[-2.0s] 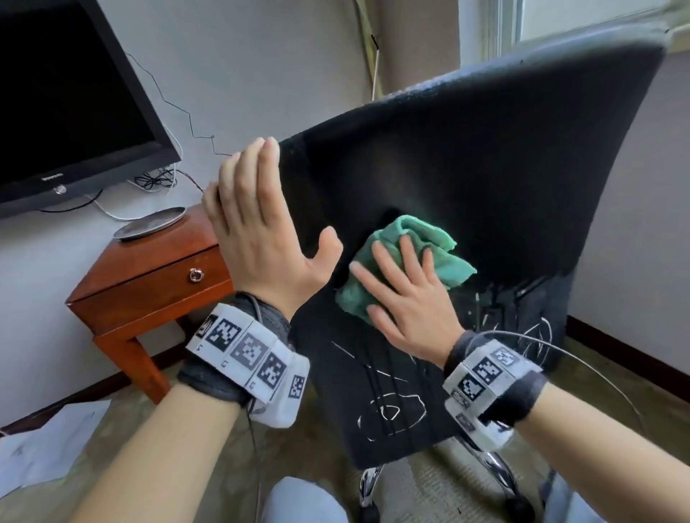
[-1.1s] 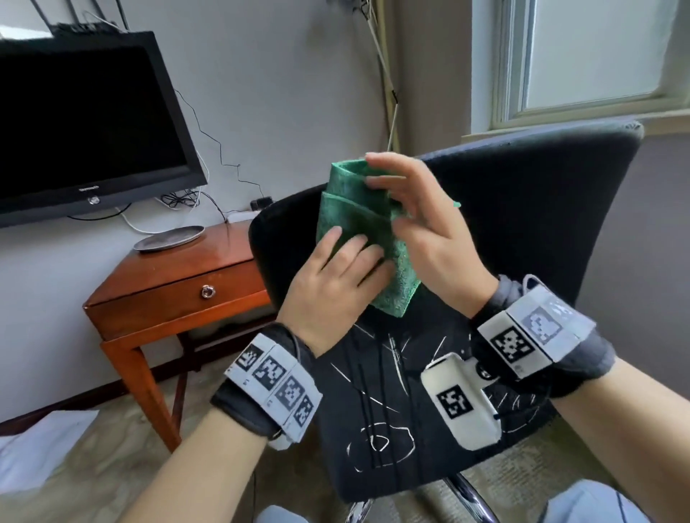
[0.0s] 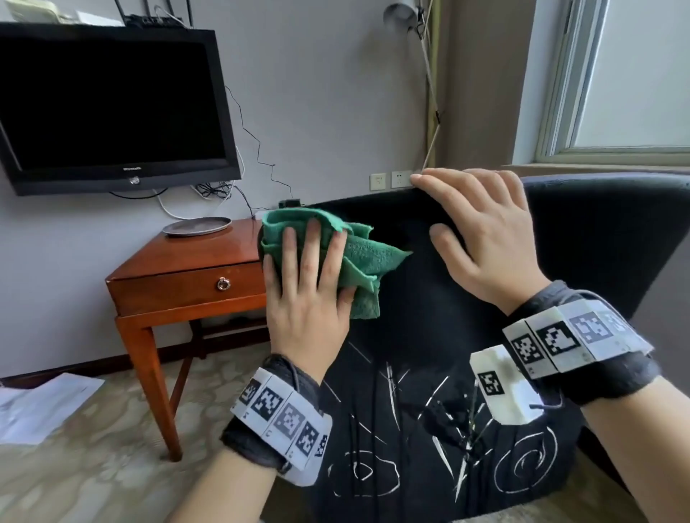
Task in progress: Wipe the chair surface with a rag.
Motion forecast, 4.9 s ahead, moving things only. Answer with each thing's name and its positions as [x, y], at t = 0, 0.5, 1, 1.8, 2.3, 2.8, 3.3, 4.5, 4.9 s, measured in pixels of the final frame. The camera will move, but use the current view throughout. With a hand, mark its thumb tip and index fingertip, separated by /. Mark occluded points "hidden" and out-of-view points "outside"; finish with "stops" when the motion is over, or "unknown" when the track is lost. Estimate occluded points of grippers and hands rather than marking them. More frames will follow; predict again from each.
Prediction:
green cleaning rag: [326, 254] [314, 236] [289, 223] [280, 270] [280, 292] [275, 275] [288, 315] [284, 299] [288, 303]
left hand: [349, 281]/[336, 225] [344, 244]/[306, 200] [314, 229]/[297, 185] [289, 262]/[239, 241] [285, 284]/[243, 270] [283, 269]/[240, 249] [294, 313]/[251, 300] [299, 288]/[244, 285] [308, 297]/[256, 288]
right hand: [436, 218]/[416, 174] [433, 221]/[410, 166] [407, 226]/[387, 171] [396, 227]/[382, 173] [392, 227]/[380, 174] [398, 238]/[374, 186] [389, 298]/[350, 283] [386, 292]/[356, 272] [388, 294]/[360, 272]

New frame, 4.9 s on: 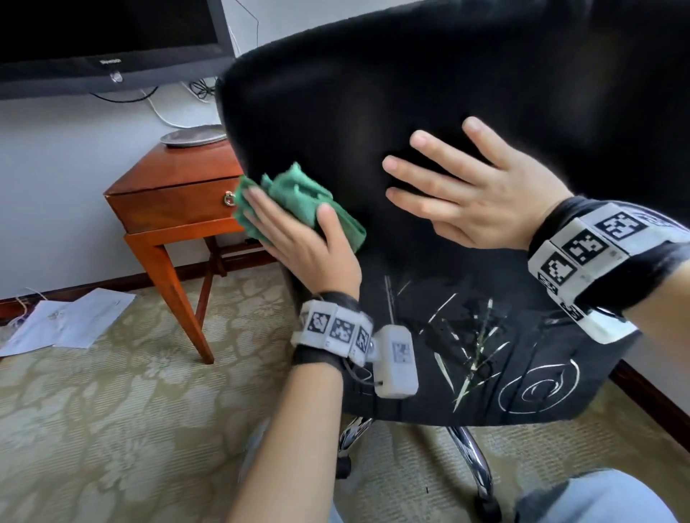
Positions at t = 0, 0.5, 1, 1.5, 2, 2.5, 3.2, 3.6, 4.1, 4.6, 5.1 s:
green cleaning rag: [298, 211] [297, 201] [320, 269] [309, 225] [352, 274] [360, 295] [335, 320] [350, 262] [351, 286] [378, 304] [350, 293]
left hand: [322, 203]/[256, 192] [315, 193]/[250, 190] [343, 262]/[284, 248] [337, 220]/[272, 208] [376, 261]/[319, 252] [387, 288]/[332, 279] [349, 308]/[305, 307] [376, 246]/[319, 238] [380, 273]/[324, 262] [409, 298]/[351, 292] [374, 282]/[317, 274]

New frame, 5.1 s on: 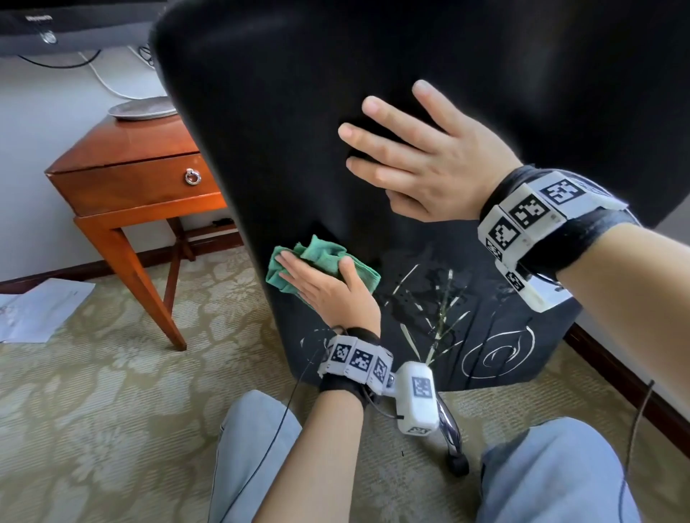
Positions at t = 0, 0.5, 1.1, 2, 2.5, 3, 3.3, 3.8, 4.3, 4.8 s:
green cleaning rag: [320, 270] [351, 299] [371, 276] [360, 272] [357, 269] [341, 279] [374, 280] [362, 292] [363, 261] [360, 237]
left hand: [344, 258]/[286, 251] [366, 283]/[316, 289] [397, 256]/[330, 260] [378, 254]/[364, 271] [399, 273]/[355, 244] [378, 277]/[330, 257] [410, 279]/[362, 259] [397, 285]/[352, 267] [399, 257]/[361, 239] [403, 230]/[361, 212]
right hand: [382, 171]/[353, 133] [388, 170]/[356, 136] [386, 169]/[356, 137] [388, 171]/[356, 135] [384, 169]/[354, 133] [371, 180]/[344, 144] [376, 180]/[348, 144] [368, 182]/[343, 147] stops

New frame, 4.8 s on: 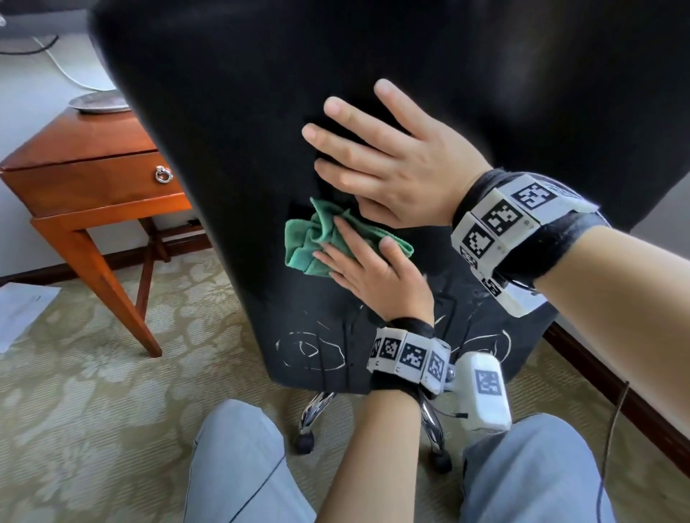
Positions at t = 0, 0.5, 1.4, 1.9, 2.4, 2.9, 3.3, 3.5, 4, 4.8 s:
green cleaning rag: [340, 242] [285, 318] [328, 300] [339, 301] [314, 328] [324, 295] [314, 304] [312, 294] [318, 295] [303, 323]
left hand: [384, 234]/[340, 215] [305, 306]/[267, 302] [359, 296]/[328, 280] [374, 294]/[333, 280] [339, 319]/[299, 311] [358, 289]/[315, 277] [341, 310]/[299, 292] [349, 301]/[306, 278] [352, 308]/[320, 280] [333, 321]/[292, 313]
right hand: [348, 182]/[324, 144] [353, 184]/[321, 149] [381, 243]/[357, 206] [384, 244]/[359, 207] [383, 244]/[357, 209] [388, 247]/[359, 215] [422, 252]/[416, 213] [470, 267]/[515, 219] [454, 261]/[510, 231] [455, 264]/[508, 232]

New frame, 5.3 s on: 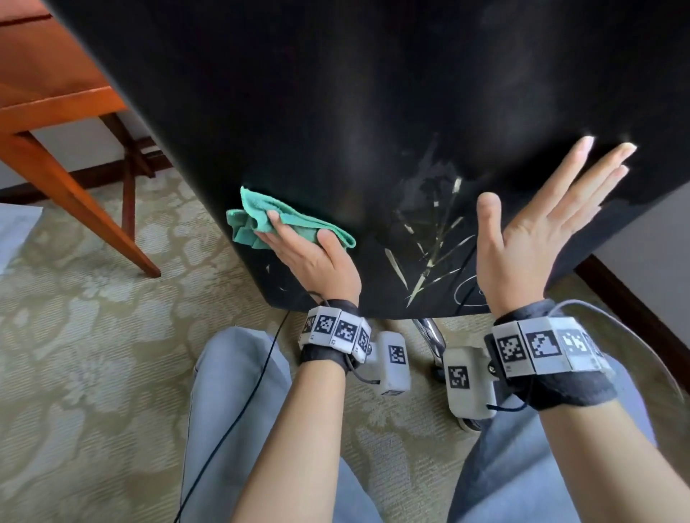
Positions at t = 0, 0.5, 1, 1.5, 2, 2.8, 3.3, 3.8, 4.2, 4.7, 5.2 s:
green cleaning rag: [285, 224] [293, 246] [278, 269] [260, 249] [317, 263] [266, 259] [281, 266] [316, 276] [310, 270] [301, 266] [296, 267]
left hand: [321, 231]/[270, 210] [325, 249]/[281, 227] [298, 261]/[257, 255] [283, 250]/[240, 237] [346, 262]/[303, 247] [292, 262]/[252, 247] [301, 263]/[262, 253] [344, 274]/[305, 262] [345, 269]/[313, 252] [334, 259]/[302, 247] [328, 265]/[300, 249]
right hand: [487, 186]/[580, 149] [484, 189]/[564, 167] [478, 191]/[558, 168] [478, 193]/[558, 164] [482, 197]/[555, 175] [486, 206]/[555, 179] [476, 219]/[543, 178] [493, 214]/[558, 178] [486, 212]/[559, 186] [397, 241]/[422, 201] [413, 235]/[436, 198]

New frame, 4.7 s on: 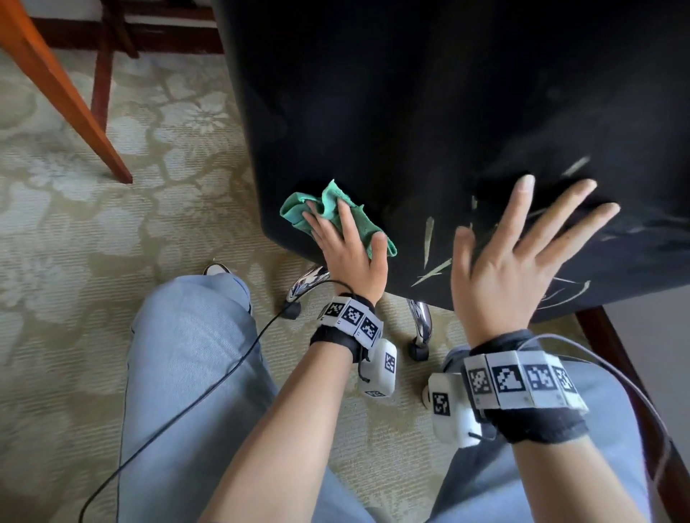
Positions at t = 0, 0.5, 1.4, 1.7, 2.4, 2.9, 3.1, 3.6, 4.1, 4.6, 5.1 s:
green cleaning rag: [335, 219] [327, 218] [309, 183] [351, 207] [321, 211] [340, 247] [337, 219] [340, 207] [323, 241] [331, 225] [409, 189]
left hand: [379, 222]/[339, 197] [366, 226]/[336, 198] [354, 196]/[309, 157] [392, 225]/[355, 184] [354, 210]/[303, 187] [370, 239]/[322, 225] [370, 219]/[312, 189] [378, 218]/[351, 175] [353, 236]/[304, 214] [351, 219]/[303, 196] [450, 187]/[380, 146]
right hand: [479, 223]/[533, 184] [492, 220]/[550, 183] [489, 226]/[534, 177] [487, 230]/[531, 177] [490, 234]/[521, 184] [496, 235]/[531, 185] [497, 235]/[531, 185] [497, 236]/[525, 189] [498, 237]/[525, 191] [502, 242]/[526, 190] [653, 247]/outside

